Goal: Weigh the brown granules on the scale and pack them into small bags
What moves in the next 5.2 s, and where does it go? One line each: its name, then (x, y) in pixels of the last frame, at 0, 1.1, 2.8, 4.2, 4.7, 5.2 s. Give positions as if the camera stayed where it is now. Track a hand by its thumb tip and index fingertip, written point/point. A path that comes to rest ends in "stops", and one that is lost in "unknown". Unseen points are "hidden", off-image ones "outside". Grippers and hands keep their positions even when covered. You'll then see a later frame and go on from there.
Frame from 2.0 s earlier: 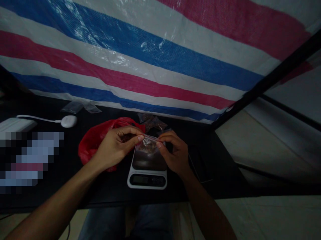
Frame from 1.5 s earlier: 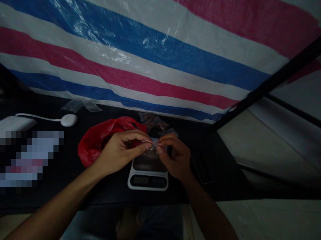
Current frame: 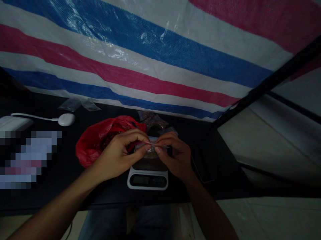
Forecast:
small clear zip bag of brown granules: (151, 150) (157, 142) (162, 122) stops
red plastic bag of granules: (103, 137) (103, 137) (109, 141) (105, 145) stops
left hand: (150, 145)/(150, 147) (131, 126)/(130, 128) (90, 135)/(102, 122) (108, 158)/(116, 141) unknown
right hand: (156, 147)/(156, 149) (170, 135)/(169, 137) (98, 183)/(96, 175) (121, 138)/(114, 140) (122, 136)/(118, 140) (123, 137)/(118, 141)

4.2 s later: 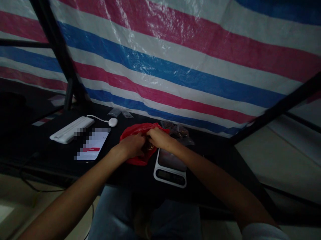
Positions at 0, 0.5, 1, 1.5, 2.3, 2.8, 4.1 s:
right hand: (150, 139)/(145, 140) (152, 138)/(148, 141) (153, 138)/(149, 141) (173, 143)/(168, 143) (179, 149)/(177, 152) (178, 150)/(175, 151) (181, 149)/(179, 149)

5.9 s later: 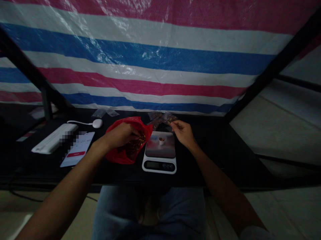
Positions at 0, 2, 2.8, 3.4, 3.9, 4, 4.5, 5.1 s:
left hand: (138, 138)/(142, 141) (136, 146)/(144, 136) (142, 139)/(146, 139) (138, 138)/(142, 139) (162, 135)/(165, 138) (162, 137)/(165, 139) (162, 138)/(168, 140) (165, 132)/(171, 133)
right hand: (171, 123)/(170, 127) (167, 127)/(166, 130) (166, 127)/(165, 131) (167, 127)/(165, 130) (168, 126)/(166, 129) (168, 127)/(166, 130) (168, 132)/(167, 135) (167, 137)/(167, 137)

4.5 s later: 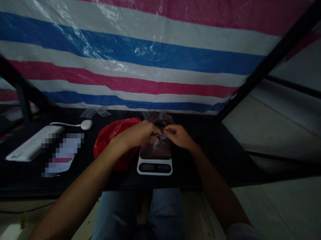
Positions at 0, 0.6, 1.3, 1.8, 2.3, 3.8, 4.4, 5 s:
left hand: (157, 139)/(163, 141) (160, 133)/(167, 133) (163, 134)/(168, 131) (148, 134)/(152, 134) (149, 130)/(152, 133) (124, 146)/(130, 147) (143, 137)/(149, 137) (158, 136)/(163, 136)
right hand: (163, 132)/(162, 136) (163, 138)/(162, 138) (153, 153)/(159, 148) (156, 148)/(157, 149) (152, 151)/(152, 152) (160, 134)/(156, 135) (163, 131)/(161, 133) (162, 134)/(160, 136)

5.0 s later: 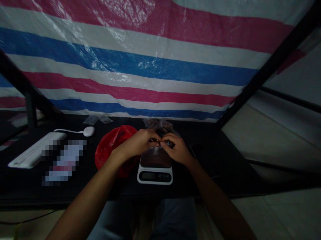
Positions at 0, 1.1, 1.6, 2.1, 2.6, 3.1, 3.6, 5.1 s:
small clear zip bag: hidden hidden (172, 135) (173, 135) (153, 137) (145, 149) (148, 148) (151, 143)
left hand: (159, 144)/(163, 144) (156, 138)/(161, 136) (153, 135)/(157, 135) (149, 132)/(152, 132) (161, 144)/(161, 126) (148, 155)/(146, 138) (152, 153)/(152, 140) (155, 151)/(157, 141)
right hand: (162, 142)/(160, 143) (160, 143)/(157, 143) (178, 132)/(177, 128) (181, 134)/(179, 130) (156, 139)/(155, 134) (162, 149)/(161, 139) (158, 150)/(158, 142) (158, 145)/(151, 144)

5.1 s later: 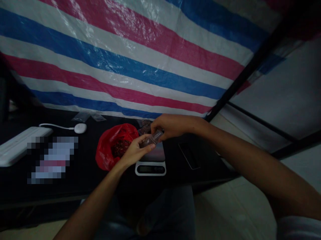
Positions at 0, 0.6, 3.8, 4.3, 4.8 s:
small clear zip bag: (151, 139) (151, 137) (166, 140) stops
left hand: (156, 145)/(156, 138) (153, 140)/(153, 135) (110, 135)/(112, 131) (115, 155)/(117, 150) (118, 152)/(122, 148)
right hand: (159, 140)/(153, 139) (158, 138)/(150, 133) (115, 157)/(111, 151) unknown

